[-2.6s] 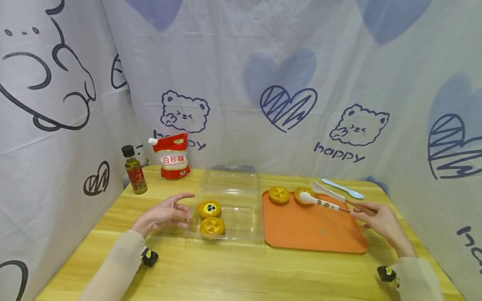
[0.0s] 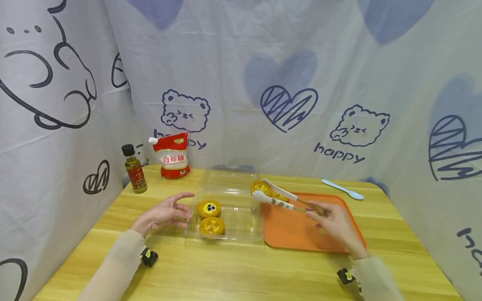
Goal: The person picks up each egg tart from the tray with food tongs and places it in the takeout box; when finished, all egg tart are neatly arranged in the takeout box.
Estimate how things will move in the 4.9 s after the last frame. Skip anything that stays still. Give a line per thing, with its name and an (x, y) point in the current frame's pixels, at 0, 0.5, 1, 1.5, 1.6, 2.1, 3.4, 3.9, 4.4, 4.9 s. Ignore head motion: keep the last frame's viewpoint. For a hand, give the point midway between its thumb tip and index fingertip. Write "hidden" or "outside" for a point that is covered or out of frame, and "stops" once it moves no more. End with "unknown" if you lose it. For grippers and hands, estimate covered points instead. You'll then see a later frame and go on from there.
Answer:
white-tipped food tongs: (288, 201) (271, 207) (262, 211) (259, 211) (259, 211) (263, 210) (289, 202) (303, 199) (307, 203) (305, 202)
yellow egg tart: (261, 189) (243, 198) (234, 208) stops
right hand: (300, 205) (284, 209) (273, 211) (270, 210) (271, 210) (274, 209) (298, 203) (311, 202) stops

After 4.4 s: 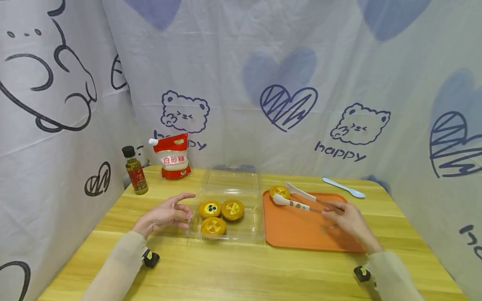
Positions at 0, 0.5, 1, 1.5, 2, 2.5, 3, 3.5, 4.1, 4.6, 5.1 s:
white-tipped food tongs: (308, 202) (306, 201) (306, 199) (301, 198) (291, 203) (282, 211) (277, 215) (277, 215) (281, 212) (288, 203) (300, 198)
yellow egg tart: (279, 194) (279, 194) (277, 190) (270, 190) (258, 198) (248, 215) (244, 224) stops
right hand: (316, 203) (315, 203) (316, 202) (311, 200) (302, 204) (293, 207) (287, 209) (288, 209) (291, 208) (298, 206) (310, 202)

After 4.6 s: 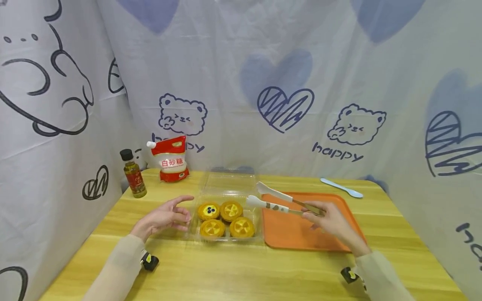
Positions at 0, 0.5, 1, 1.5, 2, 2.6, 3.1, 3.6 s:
white-tipped food tongs: (286, 204) (298, 199) (320, 195) (348, 198) (372, 204) (376, 213) (372, 215) (371, 219)
right hand: (297, 206) (308, 203) (330, 201) (354, 206) (375, 213) (380, 218) (375, 225) (377, 233)

